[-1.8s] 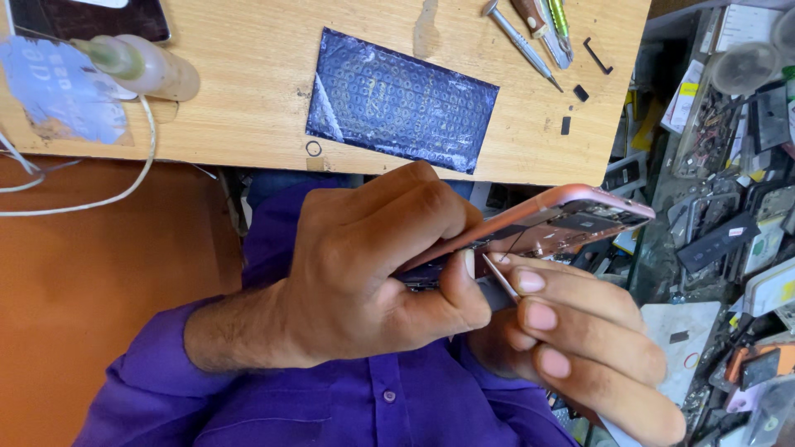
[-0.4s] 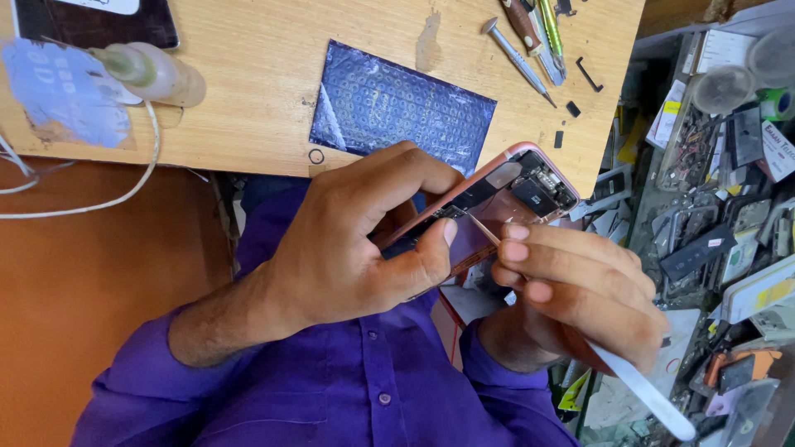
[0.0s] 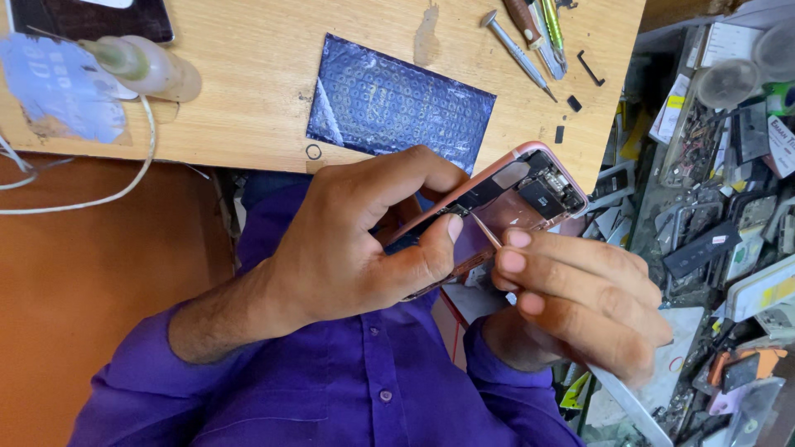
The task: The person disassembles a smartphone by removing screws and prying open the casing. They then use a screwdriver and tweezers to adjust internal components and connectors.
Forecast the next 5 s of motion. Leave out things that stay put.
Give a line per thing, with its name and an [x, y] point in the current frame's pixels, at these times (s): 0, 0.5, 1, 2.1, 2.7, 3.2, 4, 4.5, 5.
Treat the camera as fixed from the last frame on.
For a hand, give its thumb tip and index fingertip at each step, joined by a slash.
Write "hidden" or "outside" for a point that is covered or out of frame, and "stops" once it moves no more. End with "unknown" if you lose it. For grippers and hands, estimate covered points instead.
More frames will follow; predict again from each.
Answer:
long metal tweezers: [574, 345] [590, 336] [588, 346] [578, 346] [580, 345] [578, 345] [580, 342] [649, 247] [667, 246]
left hand: [449, 227]/[445, 203] [454, 229]/[449, 206] [450, 240]/[457, 204] [465, 238]/[464, 204] [469, 237]/[467, 207] [468, 232]/[469, 199] [469, 229]/[468, 198] [469, 233]/[465, 200] [467, 238]/[469, 202]
right hand: [500, 287]/[553, 294] [518, 279]/[558, 280] [522, 298]/[562, 294] [510, 307]/[563, 309] [517, 314]/[566, 310] [512, 311]/[564, 308] [523, 301]/[581, 311] [570, 240]/[615, 225] [515, 216]/[607, 195]

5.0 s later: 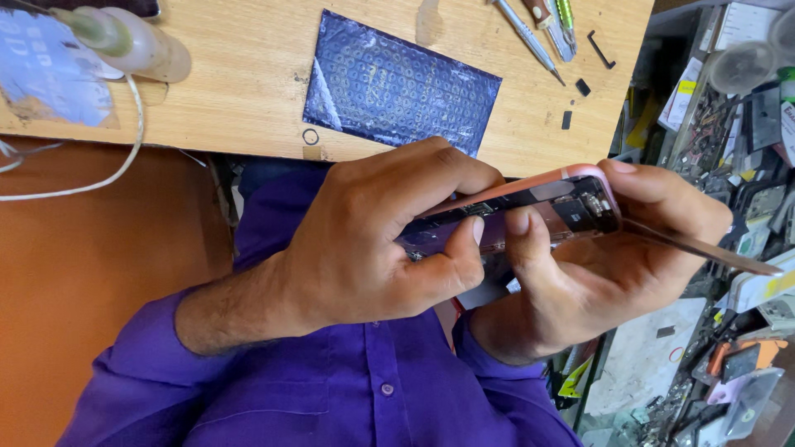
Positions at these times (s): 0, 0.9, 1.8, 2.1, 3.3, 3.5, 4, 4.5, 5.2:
long metal tweezers: [689, 245] [684, 250] [696, 271] [697, 271] [701, 273] [700, 271] [700, 269] [699, 264] [670, 201]
left hand: [474, 232]/[477, 195] [478, 224]/[485, 189] [473, 227]/[485, 198] [474, 229]/[483, 195] [481, 228]/[486, 199] [480, 230]/[488, 201] [486, 231]/[478, 206] [482, 232]/[483, 209] [486, 228]/[494, 192]
right hand: [525, 210]/[625, 189] [516, 207]/[628, 190] [517, 212]/[632, 200] [518, 211]/[633, 202] [521, 219]/[635, 209] [521, 220]/[633, 209] [525, 222]/[639, 210] [524, 221]/[639, 209] [510, 219]/[606, 190]

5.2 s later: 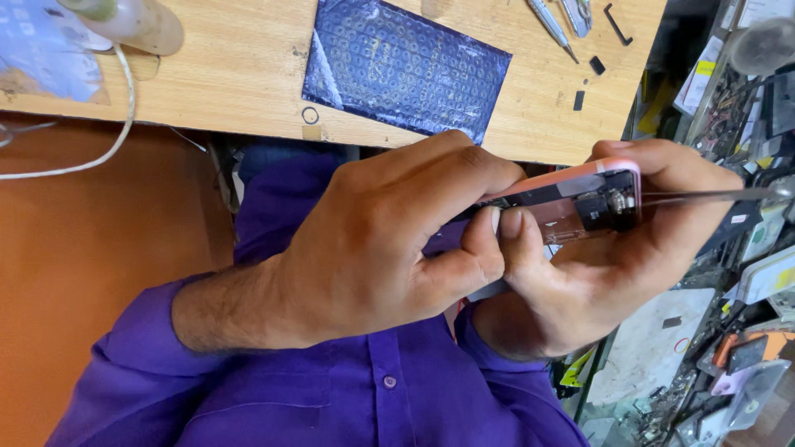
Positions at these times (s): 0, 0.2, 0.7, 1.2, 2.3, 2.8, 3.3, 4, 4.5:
opened rose-gold smartphone: [507, 214] [506, 214] [509, 212] [492, 209] [465, 244] stops
long metal tweezers: [702, 196] [683, 178] [703, 162] [696, 157] [667, 300] [651, 298] [593, 331] stops
left hand: [496, 224]/[506, 184] [492, 225]/[510, 185] [481, 226]/[510, 182] [474, 195]/[494, 154] [462, 220]/[497, 194] [459, 223]/[495, 189] [468, 225]/[502, 188] [472, 222]/[509, 185] [467, 217]/[505, 182]
right hand: [522, 213]/[628, 183] [527, 214]/[626, 180] [549, 217]/[630, 174] [613, 218]/[660, 166] [559, 252]/[665, 256] [531, 247]/[629, 253] [528, 275]/[608, 302] [527, 282]/[605, 302] [527, 284]/[600, 299]

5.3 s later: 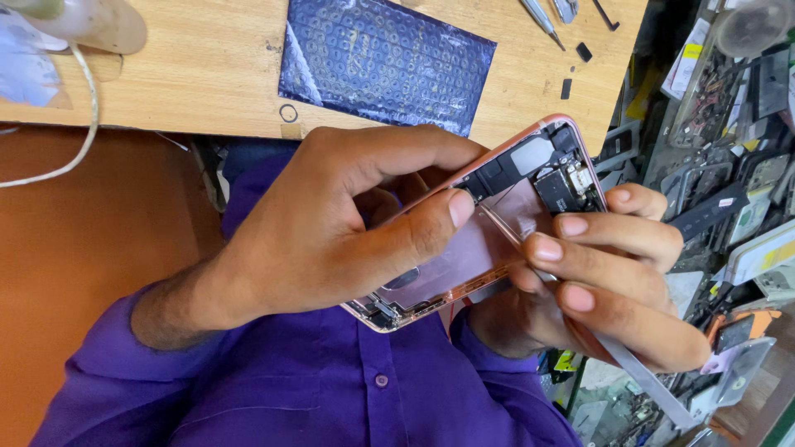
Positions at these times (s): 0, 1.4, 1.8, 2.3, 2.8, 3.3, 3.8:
opened rose-gold smartphone: [470, 233] [478, 230] [477, 223] [481, 221] stops
long metal tweezers: [590, 325] [642, 168] [647, 183] [656, 189] [669, 192] [661, 187] [664, 182]
left hand: [461, 207]/[485, 177] [452, 221]/[492, 174] [472, 219]/[507, 151] [471, 220]/[508, 154] [470, 228]/[500, 164] [467, 220]/[498, 165] [478, 218]/[517, 154]
right hand: [517, 270]/[608, 294] [507, 206]/[620, 172] [498, 208]/[630, 184] [501, 211]/[635, 187] [510, 208]/[642, 180] [508, 209]/[635, 186] [530, 210]/[646, 176]

